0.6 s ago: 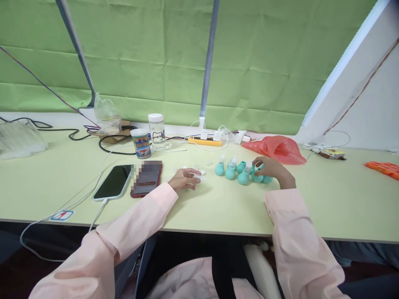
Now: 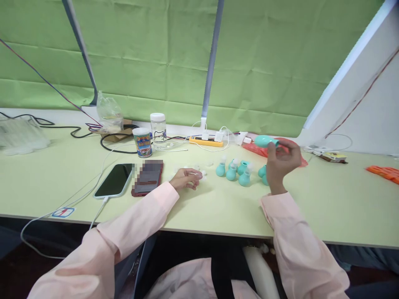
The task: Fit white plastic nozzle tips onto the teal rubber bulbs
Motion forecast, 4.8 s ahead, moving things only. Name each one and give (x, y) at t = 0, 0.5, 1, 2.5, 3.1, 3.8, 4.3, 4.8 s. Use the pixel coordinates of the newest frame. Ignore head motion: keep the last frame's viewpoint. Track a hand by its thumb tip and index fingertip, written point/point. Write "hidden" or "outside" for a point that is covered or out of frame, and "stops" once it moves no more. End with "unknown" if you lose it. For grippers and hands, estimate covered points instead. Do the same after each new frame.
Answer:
teal rubber bulb: (265, 141) (207, 181) (214, 180) (215, 191) (216, 189) (216, 183) stops
translucent plastic nozzle: (199, 175) (198, 176) (203, 176) (205, 190) (205, 186) (211, 174) (206, 176) (206, 178)
left hand: (203, 177)/(202, 176) (201, 174)/(201, 175) (202, 180)/(203, 174) (205, 196)/(209, 187) (208, 192)/(210, 181) (189, 177)/(192, 174) (199, 173)/(199, 167) (200, 174)/(198, 172)
right hand: (270, 146)/(277, 142) (206, 188)/(206, 176) (214, 184)/(210, 178) (214, 201)/(215, 197) (210, 197)/(212, 195) (209, 182)/(210, 185) (207, 185)/(212, 187) (208, 184)/(216, 188)

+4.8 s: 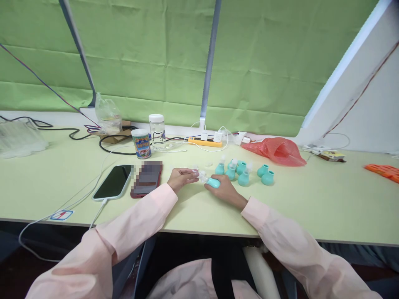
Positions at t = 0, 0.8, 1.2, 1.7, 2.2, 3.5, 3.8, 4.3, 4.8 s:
translucent plastic nozzle: (204, 179) (203, 180) (204, 181) (204, 181) (205, 179) (218, 172) stops
white plastic nozzle tip: (198, 174) (199, 177) (200, 178) (200, 178) (201, 175) (220, 166) stops
left hand: (198, 174)/(197, 173) (199, 175)/(199, 175) (200, 176)/(201, 175) (201, 176)/(202, 175) (200, 173)/(202, 172) (192, 181)/(195, 173) (195, 181)/(197, 177) (191, 170)/(193, 170) (187, 165)/(190, 163)
right hand: (207, 185)/(214, 189) (204, 188)/(211, 190) (204, 189)/(211, 191) (205, 187)/(209, 191) (205, 184)/(204, 184) (217, 175)/(220, 163) (202, 190)/(196, 186) (190, 194)/(186, 188) (185, 190)/(180, 184)

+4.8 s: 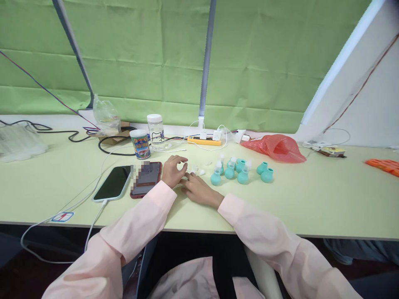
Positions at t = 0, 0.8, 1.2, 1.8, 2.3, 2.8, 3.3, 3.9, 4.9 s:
translucent plastic nozzle: hidden (200, 175) (200, 173) (200, 173) (199, 173) (197, 174) (196, 174) (190, 167) (195, 171)
small white plastic insert: (181, 165) (194, 171) (196, 172) (196, 173) (197, 173) hidden hidden hidden hidden
left hand: (186, 164)/(189, 162) (194, 172)/(195, 170) (195, 175)/(195, 172) (195, 173)/(195, 170) (196, 173)/(197, 171) (195, 169)/(195, 169) (194, 172)/(196, 168) (187, 162)/(192, 160) (193, 170)/(194, 166)
right hand: (185, 189)/(179, 184) (198, 178)/(195, 174) (200, 177)/(198, 170) (198, 177)/(197, 171) (199, 176)/(198, 170) (198, 176)/(198, 172) (197, 178)/(197, 174) (224, 161)/(225, 154) (262, 162)/(264, 158)

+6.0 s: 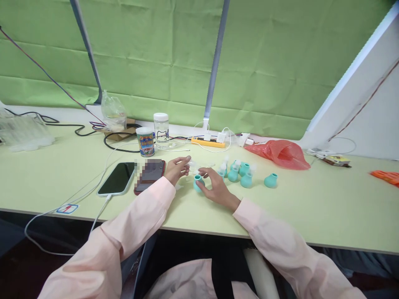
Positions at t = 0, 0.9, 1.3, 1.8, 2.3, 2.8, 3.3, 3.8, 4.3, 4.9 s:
teal rubber bulb: (199, 184) (208, 176) (206, 179) (207, 180) (207, 180) (208, 182) (210, 183) (205, 181) (207, 181) (211, 180)
translucent plastic nozzle: (192, 165) (200, 171) (199, 173) (200, 173) (200, 174) (201, 173) (203, 174) (199, 172) (200, 173) (205, 170)
left hand: (191, 158)/(190, 161) (202, 169)/(199, 173) (199, 164)/(196, 173) (200, 168)/(198, 176) (201, 170)/(199, 177) (202, 168)/(200, 176) (203, 169)/(201, 177) (200, 165)/(198, 174) (202, 167)/(200, 175) (192, 166)/(195, 162)
right hand: (199, 184)/(198, 172) (203, 177)/(206, 182) (200, 180)/(204, 184) (201, 181)/(205, 182) (200, 182)/(205, 183) (202, 177)/(203, 183) (211, 169)/(204, 184) (199, 186)/(203, 178) (199, 188)/(201, 183) (209, 172)/(205, 176)

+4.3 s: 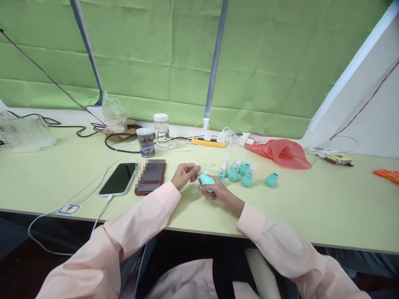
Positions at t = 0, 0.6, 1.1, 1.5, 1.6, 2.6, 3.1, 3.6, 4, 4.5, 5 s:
left hand: (202, 167)/(200, 175) (192, 166)/(195, 162) (195, 180)/(202, 176) (197, 174)/(198, 169) (196, 168)/(195, 162) (195, 165)/(196, 167) (198, 167)/(198, 171) (198, 168)/(195, 173) (198, 167)/(197, 172) (195, 160)/(199, 162) (188, 170)/(188, 165)
right hand: (199, 188)/(201, 183) (209, 172)/(205, 176) (208, 175)/(203, 176) (204, 177)/(205, 181) (204, 177)/(206, 181) (203, 180)/(206, 184) (202, 180)/(206, 186) (202, 180)/(204, 186) (202, 180)/(204, 184) (202, 180)/(203, 175) (202, 180)/(203, 174)

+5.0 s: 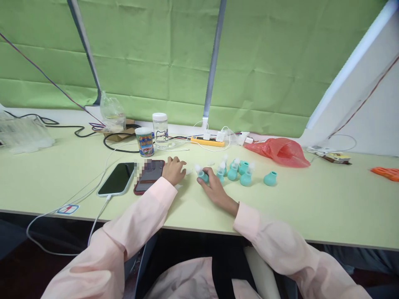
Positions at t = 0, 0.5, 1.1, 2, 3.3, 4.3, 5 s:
left hand: (186, 169)/(187, 164) (182, 172)/(186, 169) (181, 173)/(185, 171) (183, 171)/(191, 168) (182, 178)/(184, 179) (197, 178)/(200, 181) (201, 172)/(201, 180)
right hand: (201, 179)/(201, 173) (200, 181)/(203, 172) (201, 181)/(208, 164) (201, 182)/(205, 168) (201, 182)/(204, 169) (199, 183)/(196, 177) (196, 186)/(192, 184)

